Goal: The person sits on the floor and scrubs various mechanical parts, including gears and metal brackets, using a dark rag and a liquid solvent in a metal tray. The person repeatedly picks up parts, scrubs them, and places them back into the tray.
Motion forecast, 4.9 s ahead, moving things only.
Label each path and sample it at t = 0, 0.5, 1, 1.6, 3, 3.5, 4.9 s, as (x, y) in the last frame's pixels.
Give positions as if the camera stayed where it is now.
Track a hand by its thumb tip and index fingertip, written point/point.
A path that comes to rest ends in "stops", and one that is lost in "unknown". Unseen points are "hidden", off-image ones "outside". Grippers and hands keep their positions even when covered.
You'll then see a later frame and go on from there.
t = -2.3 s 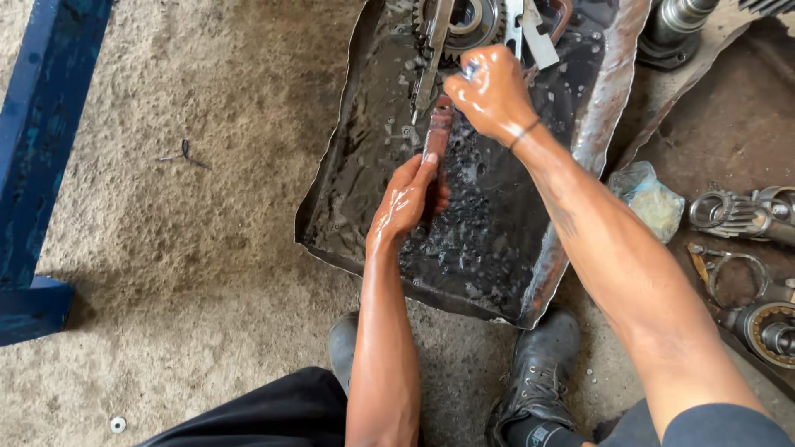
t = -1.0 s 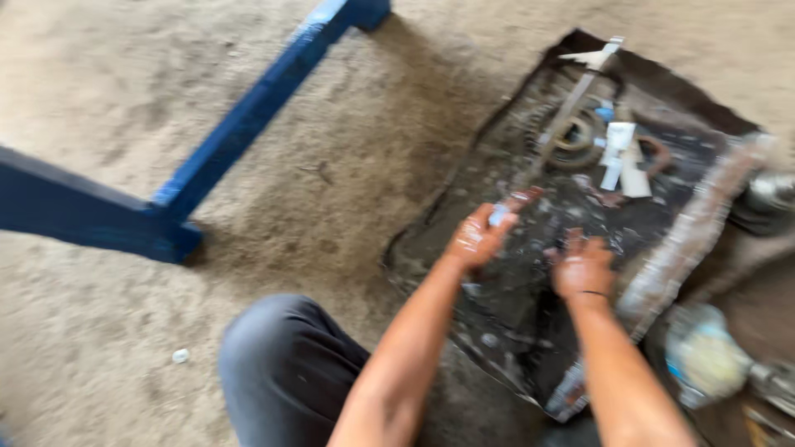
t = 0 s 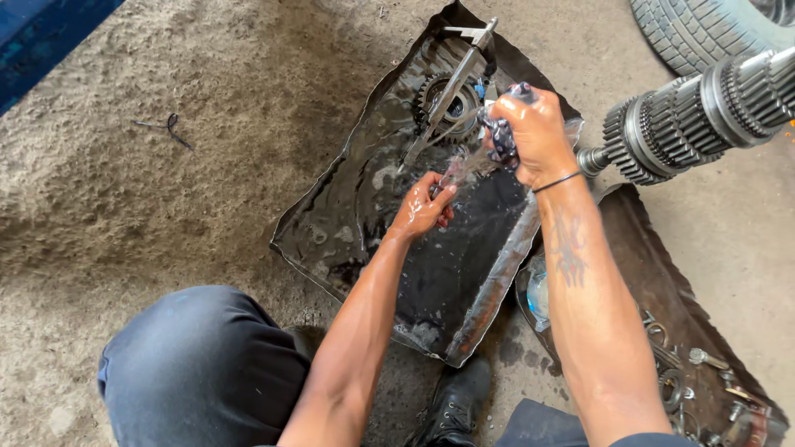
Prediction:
dark wet rag: (503, 128) (493, 150) (466, 230) (490, 214) (490, 214) (507, 195) (468, 224)
left hand: (455, 188)/(449, 191) (454, 192)/(451, 196) (447, 196)/(442, 204) (446, 196)/(442, 206) (443, 190)/(440, 202) (448, 191)/(447, 180) (446, 187)/(448, 174)
right hand: (494, 107)/(498, 113) (490, 149)/(493, 155) (444, 233)/(457, 216) (450, 220)/(471, 200) (446, 209)/(466, 189) (505, 184)/(476, 189) (445, 242)/(450, 213)

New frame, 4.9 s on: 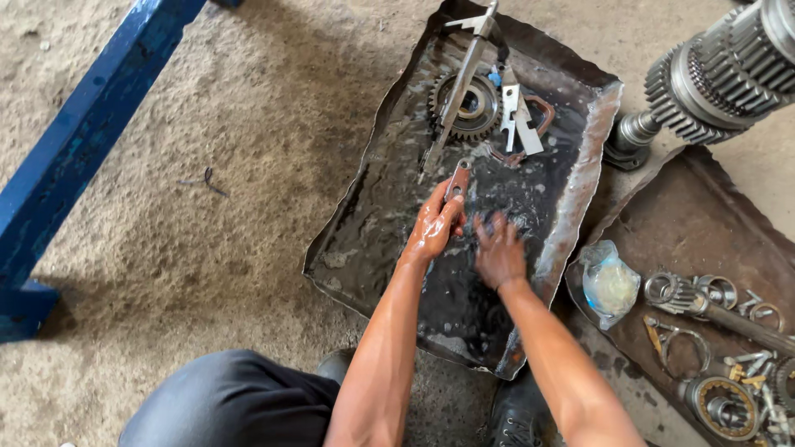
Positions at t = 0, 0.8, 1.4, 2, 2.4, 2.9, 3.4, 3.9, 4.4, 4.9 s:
U-shaped metal bracket with holes: (457, 187) (458, 191) (457, 190) (470, 193) (470, 194) (460, 185) (452, 206) (448, 200) (476, 206) (451, 196)
dark wet rag: (494, 228) (501, 217) (479, 222) (525, 155) (498, 128) (494, 165) (480, 241) (457, 251) (474, 229) (456, 231)
left hand: (459, 196)/(462, 179) (461, 199)/(460, 178) (461, 199)/(459, 178) (472, 199)/(478, 183) (467, 188)/(477, 199) (454, 183)/(466, 193) (437, 191)/(450, 200) (453, 199)/(445, 207) (476, 207)/(466, 180) (454, 199)/(451, 182)
right hand: (477, 247)/(478, 215) (488, 241)/(487, 213) (474, 236)/(477, 216) (520, 122)/(544, 100) (491, 95)/(509, 85) (489, 175)/(505, 160) (485, 232)/(503, 215) (442, 231)/(439, 225) (470, 220)/(459, 212) (456, 223)/(448, 223)

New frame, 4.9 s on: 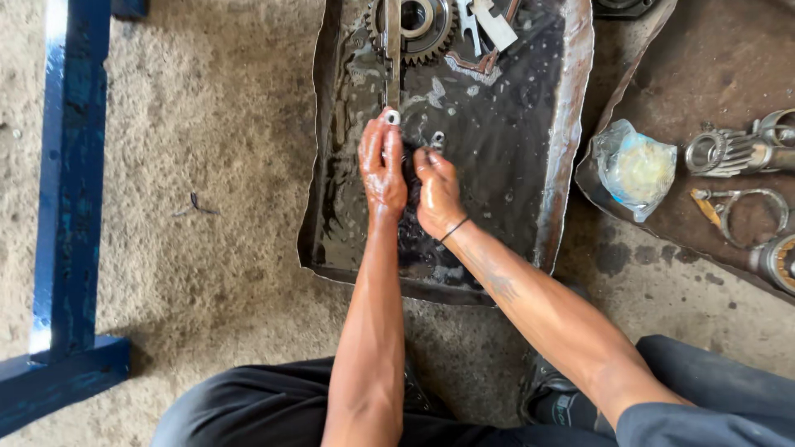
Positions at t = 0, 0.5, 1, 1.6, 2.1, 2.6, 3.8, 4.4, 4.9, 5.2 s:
U-shaped metal bracket with holes: (391, 134) (393, 134) (394, 129) (392, 133) (398, 134) (390, 143) (385, 150) (392, 133) (398, 126) (402, 121)
dark wet rag: (416, 168) (413, 150) (411, 152) (426, 157) (423, 183) (427, 150) (431, 136) (490, 97) (486, 116) (497, 133)
left hand: (393, 137)/(388, 117) (393, 134)/(386, 112) (398, 131)/(393, 109) (397, 132)/(393, 113) (400, 134)/(395, 117) (393, 141)/(391, 126) (391, 165)/(393, 163) (390, 130)/(398, 133) (398, 123)/(407, 130) (419, 140)/(414, 126)
right hand: (415, 159)/(408, 161) (419, 128)/(409, 133) (415, 133)/(404, 134) (439, 150)/(427, 144) (431, 192)/(415, 179) (434, 169)/(415, 153) (430, 131)/(421, 119) (475, 107)/(484, 93) (487, 126)/(485, 97) (502, 140)/(493, 107)

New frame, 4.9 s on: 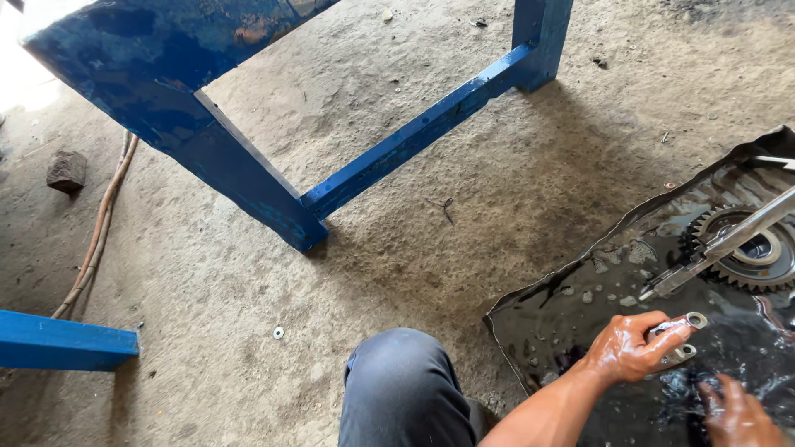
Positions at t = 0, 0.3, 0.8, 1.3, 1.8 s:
U-shaped metal bracket with holes: (674, 334) (672, 330) (679, 346) (690, 358) (677, 355)
dark wet rag: (720, 387) (717, 410) (758, 378) (755, 333) (722, 419)
left hand: (685, 335)/(674, 341) (674, 356)/(679, 343) (688, 340)/(705, 348) (705, 354)/(719, 352) (704, 342)/(708, 347)
right hand: (711, 395)/(734, 373) (713, 418)/(731, 386) (792, 374)/(780, 356) (733, 304)/(725, 307) (713, 413)/(739, 401)

